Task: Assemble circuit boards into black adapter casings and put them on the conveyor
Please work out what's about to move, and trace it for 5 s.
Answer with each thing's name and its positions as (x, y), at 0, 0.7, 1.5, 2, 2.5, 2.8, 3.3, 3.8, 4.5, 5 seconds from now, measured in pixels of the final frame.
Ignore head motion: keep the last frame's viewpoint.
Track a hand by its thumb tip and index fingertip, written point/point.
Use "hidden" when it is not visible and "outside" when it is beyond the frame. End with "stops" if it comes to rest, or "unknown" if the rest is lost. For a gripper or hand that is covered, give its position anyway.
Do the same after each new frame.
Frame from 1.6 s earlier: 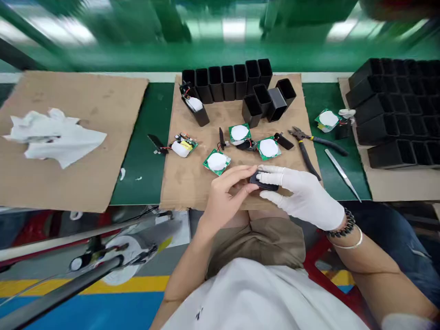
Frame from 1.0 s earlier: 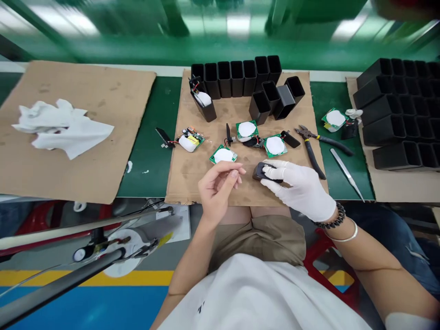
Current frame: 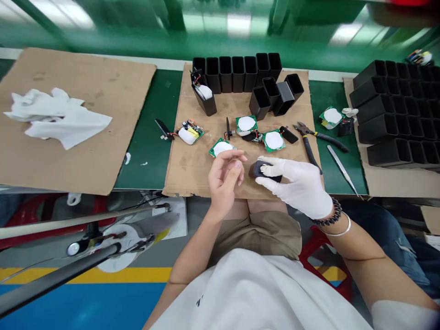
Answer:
black adapter casing: (263, 171) (269, 160) hidden hidden hidden hidden hidden hidden hidden hidden
black adapter casing: (199, 69) (199, 69) (199, 69) (199, 69) (199, 69) (199, 69) (174, 62) (270, 168) (286, 178) (290, 185)
green circuit board with white pad: (419, 58) (419, 58) (419, 58) (357, 114) (315, 152) (295, 170) (312, 165) (326, 170) (304, 180) (301, 183)
left hand: (242, 162)/(243, 157) (211, 167)/(210, 164) (210, 165)/(212, 163) (215, 168)/(215, 166) (199, 123)/(205, 124) (192, 59)/(202, 42) (187, 77)/(176, 68) (273, 171)/(270, 149) (285, 201)/(294, 163) (280, 207)/(311, 165)
right hand: (257, 177)/(259, 174) (282, 155)/(259, 159) (291, 24)/(296, 20) unknown

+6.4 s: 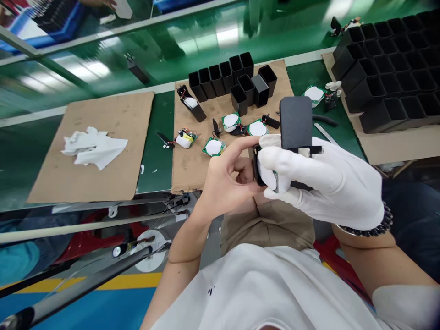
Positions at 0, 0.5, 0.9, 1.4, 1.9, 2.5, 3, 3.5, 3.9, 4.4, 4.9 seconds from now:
black adapter casing: (260, 166) (263, 166) (264, 179) (259, 152) (256, 148) (254, 152) (258, 151) (256, 147) (259, 131) outside (209, 20)
green circuit board with white pad: (351, 24) (351, 24) (351, 24) (351, 24) (351, 24) (351, 24) (351, 24) (351, 24) (351, 24) (351, 24) (141, 8)
right hand: (272, 178)/(241, 160) (280, 175)/(274, 126) (278, 169)/(271, 155) (261, 158)/(257, 146) (268, 152)/(258, 145) (261, 162)/(251, 150) (259, 158)/(253, 150) (260, 155)/(254, 146) (272, 138)/(258, 139) outside (199, 52)/(198, 47)

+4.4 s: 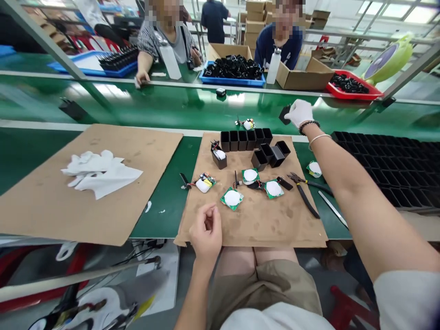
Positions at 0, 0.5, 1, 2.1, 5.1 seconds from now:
black adapter casing: (285, 115) (261, 121) stops
black adapter casing: (225, 141) (225, 141) (226, 140) (283, 237) (272, 252)
green circuit board with white pad: (247, 124) (233, 120) (247, 85) (321, 249) (280, 250)
left hand: (216, 208)/(217, 207) (220, 163)/(221, 163) (228, 146)/(230, 134) (294, 237)/(288, 222) (280, 258)/(277, 245)
right hand: (285, 101)/(287, 103) (230, 118)/(229, 114) (244, 82)/(247, 91) (316, 274)/(383, 276) (285, 272)/(316, 265)

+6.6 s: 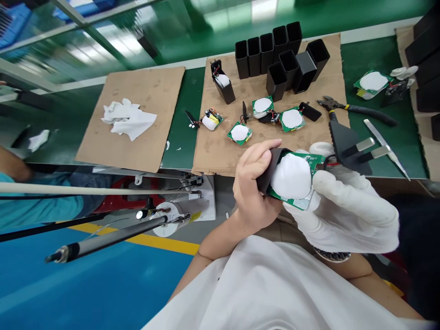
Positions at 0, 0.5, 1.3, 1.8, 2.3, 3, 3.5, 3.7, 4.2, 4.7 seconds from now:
black adapter casing: (269, 171) (269, 171) (244, 187) (245, 185) (220, 151) (236, 155) (271, 156) (296, 170) (306, 151) (299, 150)
green circuit board with white pad: (294, 179) (295, 178) hidden hidden (243, 154) (242, 158) (273, 157) (292, 164) (308, 150) hidden
left hand: (279, 180)/(272, 164) (282, 180)/(273, 160) (255, 183)/(252, 173) (254, 183)/(253, 171) (249, 151)/(231, 142) (263, 157)/(238, 138) (296, 156)/(270, 141) (323, 189)/(303, 161) (308, 161)/(307, 134) (281, 167)/(273, 140)
right hand: (287, 193)/(281, 180) (289, 193)/(286, 173) unknown

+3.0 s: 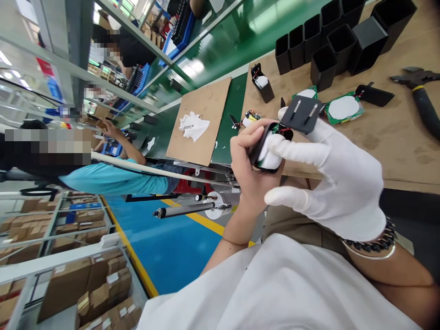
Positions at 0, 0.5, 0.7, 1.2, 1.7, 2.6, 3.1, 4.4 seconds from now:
black adapter casing: (265, 149) (307, 151) (338, 168) (358, 139) (343, 141) (330, 145) (339, 145) (370, 94)
green circuit board with white pad: (270, 152) (310, 153) (333, 161) (364, 145) hidden hidden hidden hidden
left hand: (290, 151)/(269, 134) (339, 152)/(309, 137) (373, 191)/(352, 158) (366, 160)/(363, 125) (323, 165)/(312, 135) (324, 148)/(330, 131) (301, 149)/(305, 133) (294, 137)/(296, 132)
right hand: (255, 187)/(255, 148) (320, 166)/(315, 142) (388, 162)/(404, 108) (377, 141)/(383, 129) (345, 159)/(342, 147) (331, 162)/(336, 138) (327, 152)/(323, 145) (418, 91)/(352, 104)

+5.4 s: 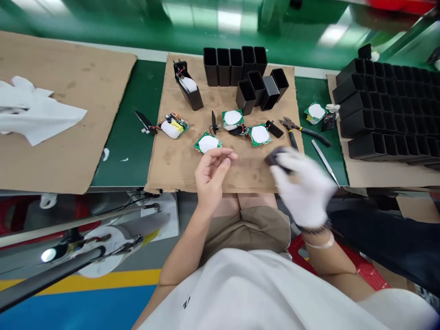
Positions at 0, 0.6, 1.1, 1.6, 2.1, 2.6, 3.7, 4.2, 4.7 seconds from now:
black adapter casing: (278, 159) (281, 169) (260, 174) (257, 182) outside outside stops
black adapter casing: (211, 67) (211, 67) (211, 67) (211, 67) (211, 67) (211, 67) (211, 67) (192, 11) (210, 167)
green circuit board with white pad: hidden (326, 50) (326, 50) (326, 50) (326, 50) (312, 44) (273, 162) stops
green circuit board with white pad: hidden (433, 46) (433, 46) (433, 46) (433, 46) (433, 46) (368, 41) outside (299, 229)
left hand: (230, 160)/(230, 156) (277, 187)/(265, 159) (297, 200)/(268, 159) (280, 210)/(267, 154) (252, 175)/(257, 166) (198, 121)/(210, 110) unknown
right hand: (276, 170)/(275, 160) (279, 163)/(270, 159) (282, 185)/(268, 171) (275, 183)/(263, 171) (258, 30)/(260, 16) (293, 50)/(297, 50) (346, 53)/(348, 53) outside/(396, 8) (292, 218)/(297, 189)

